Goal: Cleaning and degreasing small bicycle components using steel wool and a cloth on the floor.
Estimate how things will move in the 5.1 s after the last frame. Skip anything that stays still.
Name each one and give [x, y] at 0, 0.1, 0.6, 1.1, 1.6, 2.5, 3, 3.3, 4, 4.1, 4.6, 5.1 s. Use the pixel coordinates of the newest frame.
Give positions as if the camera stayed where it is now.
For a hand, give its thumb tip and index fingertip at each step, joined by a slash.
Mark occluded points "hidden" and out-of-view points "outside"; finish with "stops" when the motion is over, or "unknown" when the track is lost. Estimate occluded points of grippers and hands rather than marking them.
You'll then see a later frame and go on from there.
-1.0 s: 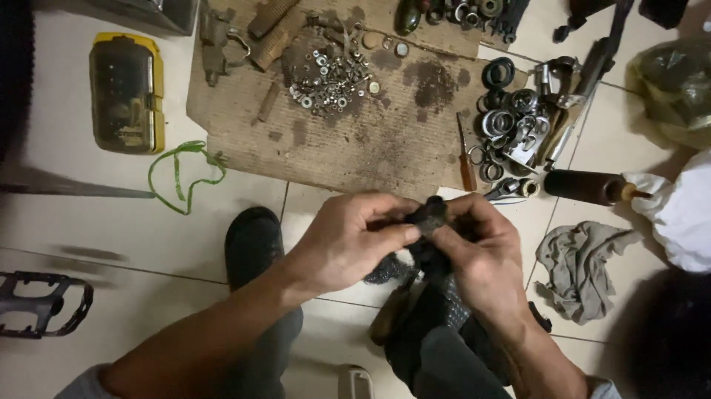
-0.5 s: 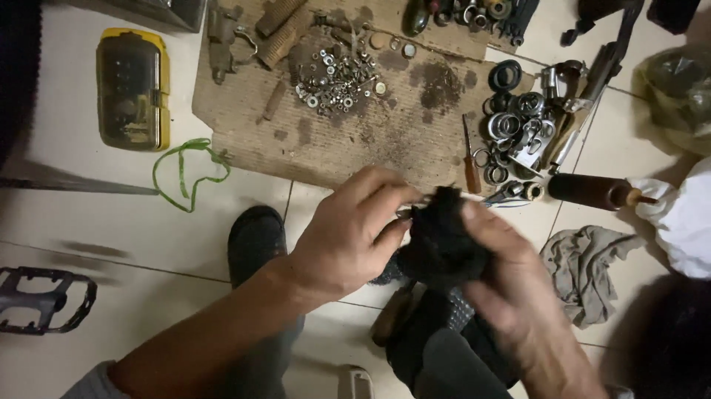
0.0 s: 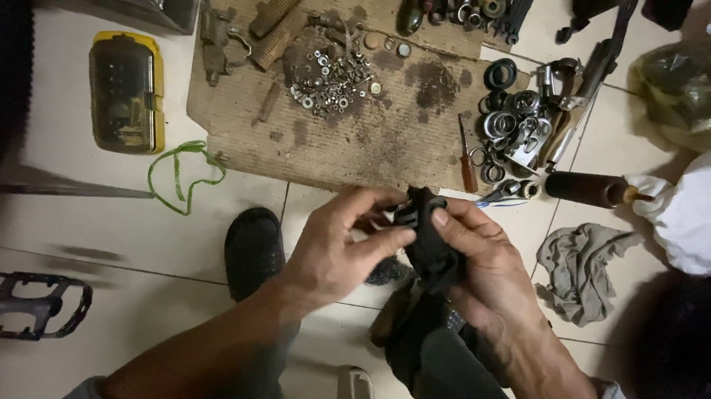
black cloth: [431, 238] [430, 241] [429, 256] [425, 262] [427, 264] [429, 233] [421, 236] [451, 224] [456, 219] [452, 221] [416, 226] [428, 232]
small metal bracket: [402, 216] [401, 220] [400, 237] [404, 249] [408, 248] [402, 236] [400, 231] [407, 227] [397, 223] [393, 215] [394, 223] [395, 201]
left hand: [406, 245]/[407, 207] [406, 249]/[410, 217] [404, 267]/[417, 237] [407, 273]/[422, 241] [399, 260]/[414, 246] [387, 236]/[402, 235] [392, 223]/[400, 230] [395, 221]/[403, 227] [393, 224]/[397, 222] [397, 226]/[398, 220] [402, 234]/[401, 219] [385, 218]/[386, 196]
right hand: [437, 218]/[426, 209] [437, 221]/[425, 209] [426, 245]/[419, 231] [425, 265]/[420, 245] [414, 270]/[422, 264] [420, 241]/[426, 232] [412, 240]/[418, 225] [469, 199]/[477, 189] [476, 193]/[484, 184] [476, 198]/[483, 187] [413, 215]/[427, 205] [440, 229]/[450, 210]

